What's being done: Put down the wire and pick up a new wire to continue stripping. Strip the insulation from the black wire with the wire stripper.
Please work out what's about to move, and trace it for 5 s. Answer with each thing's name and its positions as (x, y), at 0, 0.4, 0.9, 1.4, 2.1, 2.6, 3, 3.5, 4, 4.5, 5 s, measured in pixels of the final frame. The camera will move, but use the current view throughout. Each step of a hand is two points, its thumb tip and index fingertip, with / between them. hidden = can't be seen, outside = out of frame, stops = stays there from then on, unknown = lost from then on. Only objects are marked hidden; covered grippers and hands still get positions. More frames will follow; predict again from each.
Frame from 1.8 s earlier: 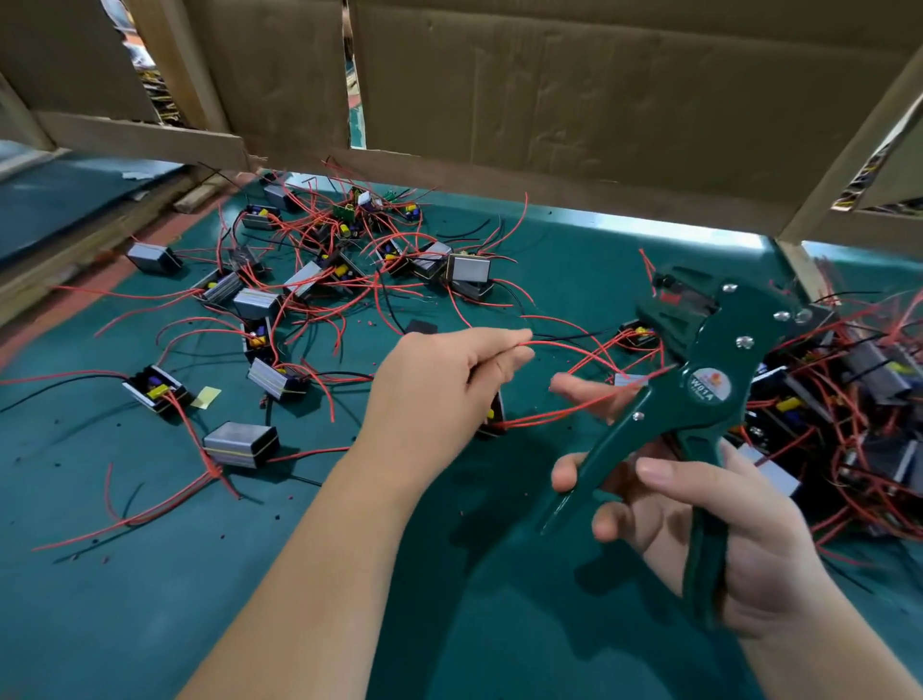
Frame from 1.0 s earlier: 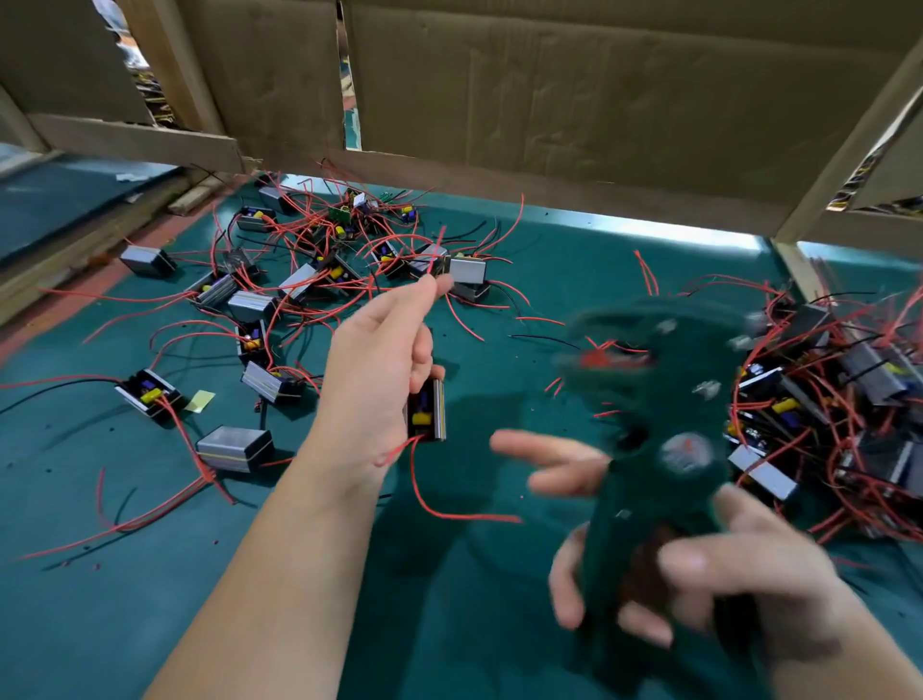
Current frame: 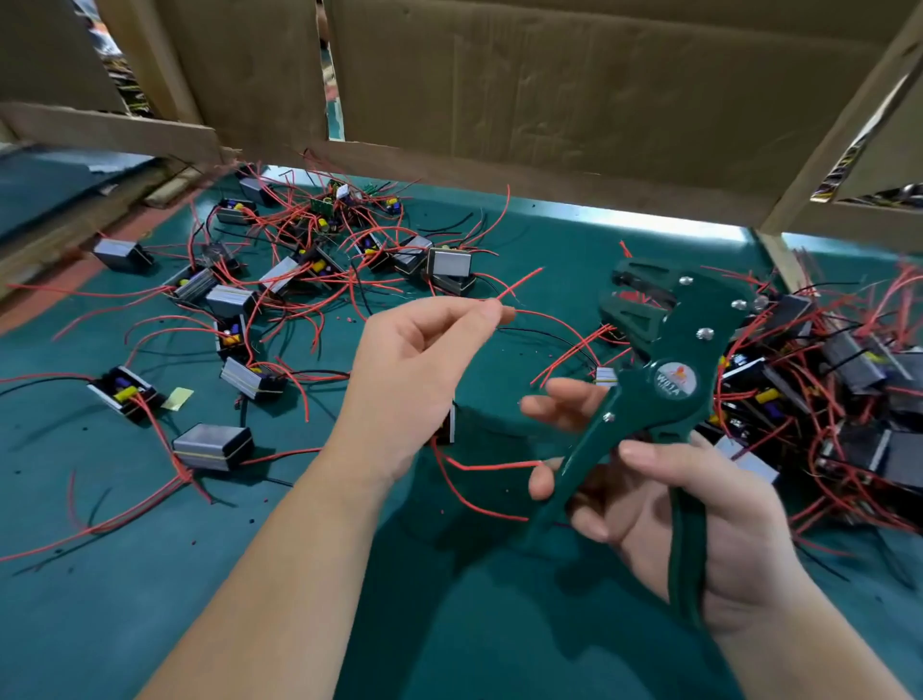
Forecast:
green wire stripper: (666, 393) (629, 413) (628, 421) (619, 423) (630, 427) (633, 427) (632, 428) (660, 396) (646, 397) (631, 404) (626, 423)
small black and silver module with wires: (446, 423) (443, 420) (450, 419) (452, 422) (456, 424) (456, 425) (458, 425) (463, 450) (461, 417) (441, 410) (472, 418)
left hand: (492, 306)/(512, 318) (516, 322)/(520, 310) (505, 320)/(524, 319) (508, 318)/(530, 318) (514, 321)/(534, 320) (512, 324)/(533, 315) (510, 326)/(533, 321) (537, 348)/(503, 334) (504, 314)/(512, 323) (466, 291)/(493, 293) (509, 315)/(518, 315)
right hand: (623, 462)/(537, 398) (585, 476)/(520, 457) (578, 474)/(529, 480) (578, 481)/(518, 469) (581, 463)/(533, 481) (591, 458)/(535, 485) (593, 447)/(535, 486) (639, 399)/(565, 426) (643, 435)/(555, 431) (615, 444)/(541, 439) (601, 476)/(530, 463)

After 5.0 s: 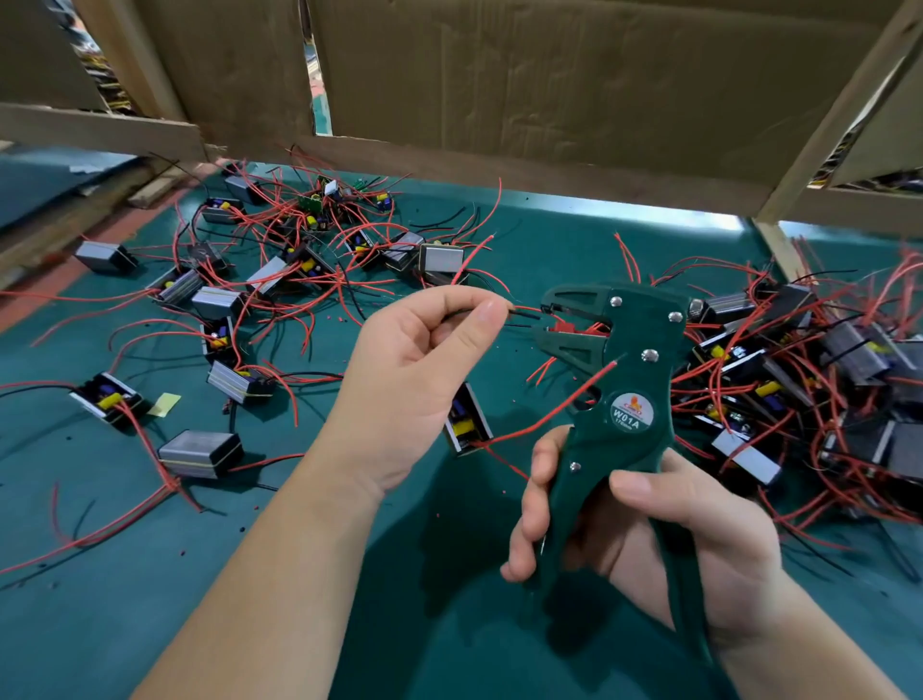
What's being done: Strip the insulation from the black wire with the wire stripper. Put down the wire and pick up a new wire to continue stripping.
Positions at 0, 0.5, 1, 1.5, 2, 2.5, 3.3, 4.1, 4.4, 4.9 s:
green wire stripper: (623, 423) (634, 429) (634, 432) (638, 433) (635, 418) (633, 404) (609, 410) (663, 395) (684, 389) (660, 391)
small black and silver module with wires: (464, 420) (482, 429) (484, 435) (489, 438) (487, 440) (483, 429) (478, 414) (567, 423) (567, 423) hidden
small black and silver module with wires: (389, 332) (389, 332) (389, 332) (389, 332) (389, 332) (389, 332) (389, 332) (389, 332) (389, 332) (470, 391)
left hand: (501, 312)/(510, 312) (509, 307)/(527, 315) (523, 315)/(534, 320) (518, 312)/(540, 323) (518, 312)/(553, 325) (490, 314)/(513, 296) (407, 288)/(437, 294) (394, 335)/(400, 288) (425, 347)/(433, 307) (474, 354)/(459, 368)
right hand: (599, 479)/(525, 465) (595, 457)/(537, 481) (594, 470)/(535, 487) (603, 474)/(539, 491) unknown

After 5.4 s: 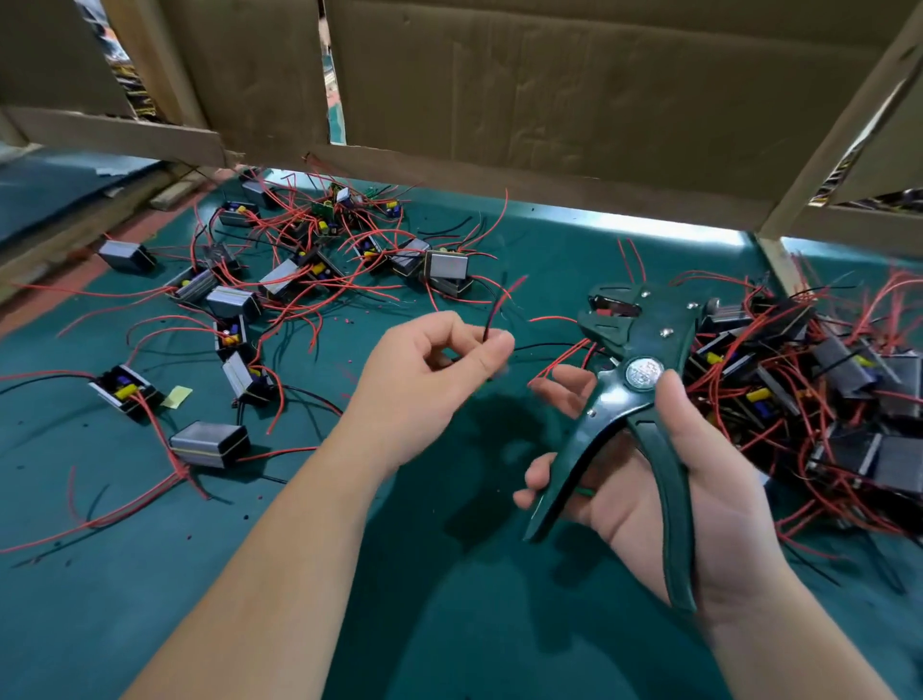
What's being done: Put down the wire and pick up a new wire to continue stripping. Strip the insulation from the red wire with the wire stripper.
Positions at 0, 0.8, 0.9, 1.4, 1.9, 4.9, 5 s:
green wire stripper: (636, 385) (628, 395) (629, 392) (600, 403) (592, 413) (590, 425) (597, 422)
small black and silver module with wires: (475, 416) (497, 470) (486, 458) hidden hidden hidden hidden
left hand: (521, 341)/(486, 374) (533, 378)/(529, 382) (523, 358)/(517, 366) (490, 323)/(506, 315) (494, 336)/(506, 318) (498, 324)/(496, 373) (483, 298)/(507, 335)
right hand: (656, 369)/(539, 381) (641, 404)/(532, 374) (644, 402)/(533, 376) (591, 432)/(506, 404) (583, 421)/(486, 433) (597, 417)/(529, 478) (597, 409)/(532, 476)

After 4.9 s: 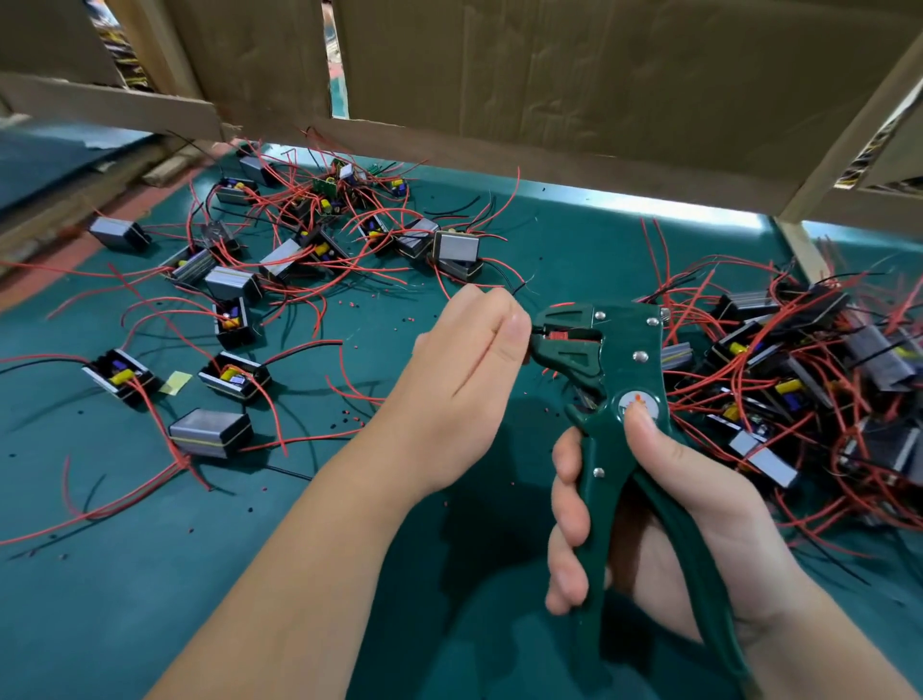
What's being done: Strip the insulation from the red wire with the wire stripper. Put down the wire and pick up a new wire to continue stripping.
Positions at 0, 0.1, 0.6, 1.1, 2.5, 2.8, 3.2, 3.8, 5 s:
green wire stripper: (626, 420) (633, 417) (716, 384) (692, 385) (651, 387) (662, 381) (670, 376) (599, 413) (702, 370)
small black and silver module with wires: hidden hidden (486, 372) (580, 409) hidden hidden hidden hidden hidden
small black and silver module with wires: hidden hidden hidden hidden (320, 248) (330, 265) (346, 332) (510, 373) (595, 358)
left hand: (520, 309)/(516, 362) (501, 281)/(527, 322) (499, 359)/(495, 348) (446, 341)/(488, 295) (291, 262)/(286, 215) (315, 284)/(293, 203) (319, 239)/(270, 184) (480, 293)/(477, 246) (520, 329)/(542, 328)
right hand: (636, 412)/(556, 476) (636, 403)/(558, 473) (690, 402)/(615, 365) (643, 377)/(582, 378) (635, 429)/(538, 385) (622, 428)/(598, 385) (626, 414)/(611, 380) (590, 479)/(485, 404) (726, 420)/(612, 333)

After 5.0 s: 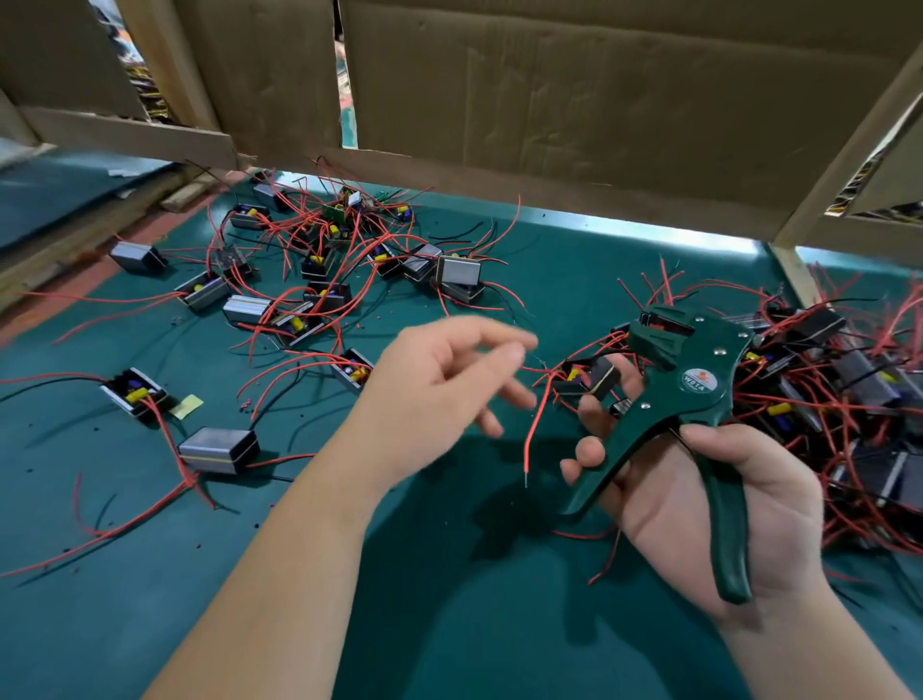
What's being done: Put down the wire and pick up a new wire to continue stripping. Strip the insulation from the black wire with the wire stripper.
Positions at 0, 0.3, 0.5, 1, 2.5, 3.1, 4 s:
green wire stripper: (689, 394) (675, 395) (640, 405) (636, 413) (631, 433) (650, 413) (621, 440)
small black and silver module with wires: (588, 381) (578, 387) (551, 393) (489, 406) hidden hidden hidden
left hand: (518, 353)/(539, 351) (550, 390)/(546, 357) (567, 402)/(579, 371) (516, 326)/(537, 339) (527, 337)/(537, 340) (506, 359)/(501, 376) (527, 349)/(538, 350)
right hand: (710, 442)/(605, 357) (691, 450)/(598, 375) (652, 480)/(558, 405) (623, 484)/(534, 415) (632, 445)/(561, 481) (663, 433)/(577, 426) (600, 460)/(542, 480)

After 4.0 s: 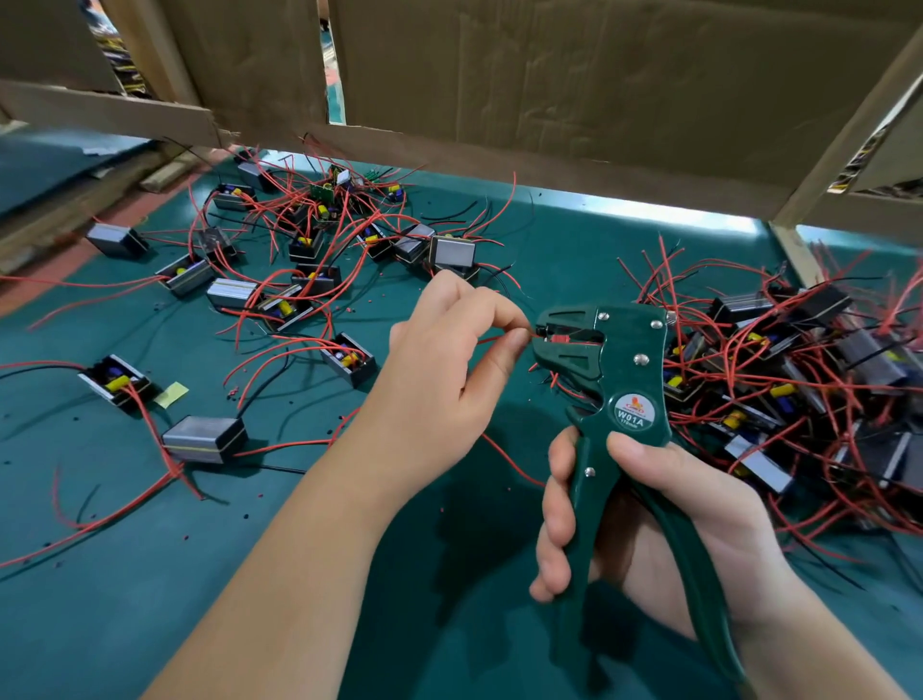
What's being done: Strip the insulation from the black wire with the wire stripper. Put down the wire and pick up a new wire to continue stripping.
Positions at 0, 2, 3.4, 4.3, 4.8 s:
green wire stripper: (623, 423) hidden (652, 394) (689, 384) (629, 406)
small black and silver module with wires: (349, 358) hidden (508, 382) (438, 367) (503, 394)

